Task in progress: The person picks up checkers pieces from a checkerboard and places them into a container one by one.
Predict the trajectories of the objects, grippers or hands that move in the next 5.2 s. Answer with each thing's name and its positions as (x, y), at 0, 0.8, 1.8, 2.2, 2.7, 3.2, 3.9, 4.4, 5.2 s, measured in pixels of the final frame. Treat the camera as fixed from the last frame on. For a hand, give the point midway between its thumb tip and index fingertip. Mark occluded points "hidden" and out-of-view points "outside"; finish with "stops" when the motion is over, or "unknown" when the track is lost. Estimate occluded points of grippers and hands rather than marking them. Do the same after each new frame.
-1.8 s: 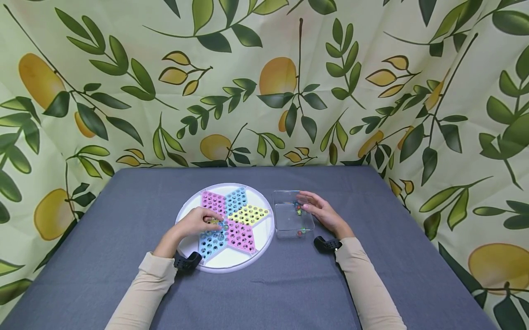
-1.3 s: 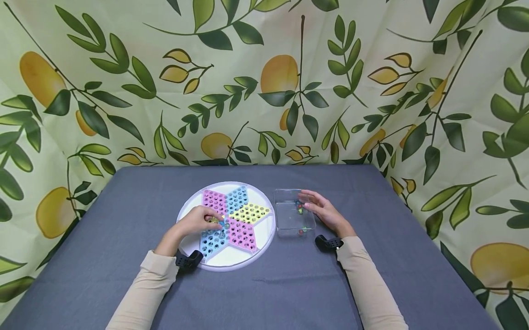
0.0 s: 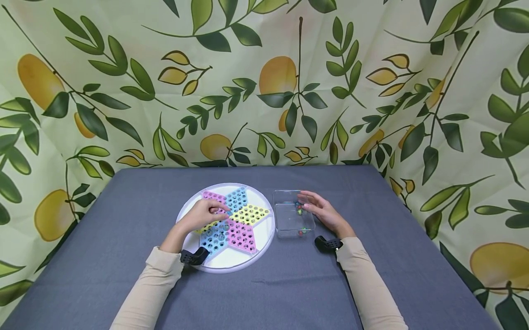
blue glass marble: (228, 213) (236, 207) (254, 206) (258, 206) (262, 207) (266, 208) (273, 212) (278, 217) (304, 224)
left hand: (229, 217) (239, 211) (256, 209) (260, 209) (264, 210) (270, 212) (277, 217) (281, 221) (280, 221)

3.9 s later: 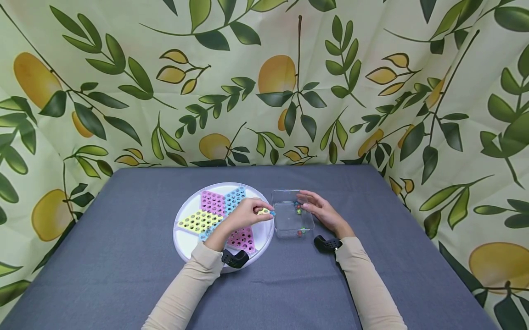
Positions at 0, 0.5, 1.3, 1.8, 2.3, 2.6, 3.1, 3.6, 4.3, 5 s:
blue glass marble: (272, 213) (276, 218) (302, 225) stops
left hand: (276, 216) (280, 220) (279, 221) (265, 218) (251, 216) (244, 215) (234, 215) (223, 219) (215, 228) (210, 236)

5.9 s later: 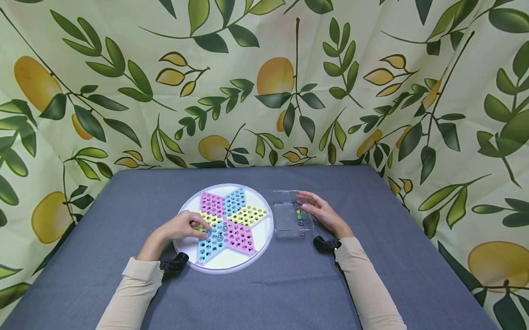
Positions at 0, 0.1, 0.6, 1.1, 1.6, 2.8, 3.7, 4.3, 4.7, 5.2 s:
clear glass marble: (208, 233) (208, 231) (214, 224) (224, 217) (234, 211) (252, 209) (266, 213) (273, 216) stops
left hand: (209, 236) (209, 235) (214, 227) (224, 221) (235, 215) (254, 212) (269, 216) (276, 219) (279, 220) (280, 222)

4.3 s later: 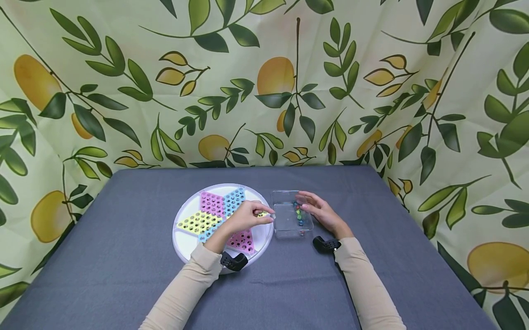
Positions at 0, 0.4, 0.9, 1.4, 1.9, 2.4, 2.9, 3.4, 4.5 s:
left hand: (276, 220) (279, 220) (280, 222) (280, 222) (273, 218) (262, 213) (253, 211) (243, 211) (230, 223)

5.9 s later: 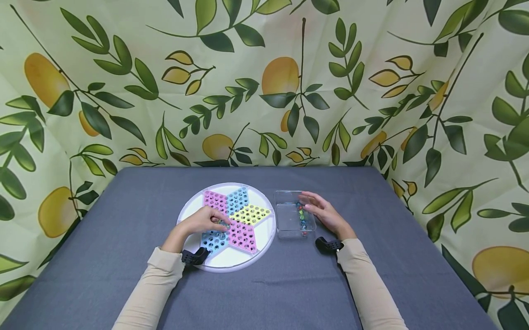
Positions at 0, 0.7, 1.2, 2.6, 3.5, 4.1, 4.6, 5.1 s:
pale translucent glass marble: (229, 225) (229, 224) (236, 215) (264, 208) (273, 211) (278, 212) (279, 215) (281, 217)
left hand: (229, 230) (230, 227) (237, 218) (265, 212) (276, 215) (281, 215) (283, 218) (284, 220)

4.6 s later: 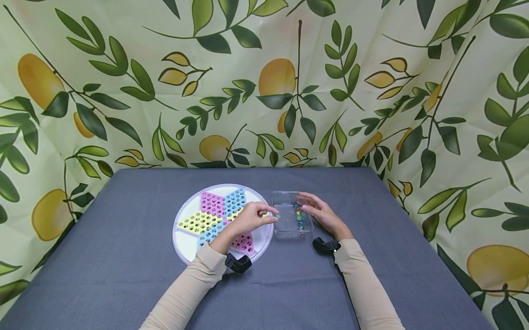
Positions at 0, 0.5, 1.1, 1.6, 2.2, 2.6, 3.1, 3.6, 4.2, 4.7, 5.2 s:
left hand: (281, 219) (282, 221) (276, 218) (266, 216) (252, 215) (244, 216) (234, 221) (230, 226) (224, 231) (222, 236) (221, 239)

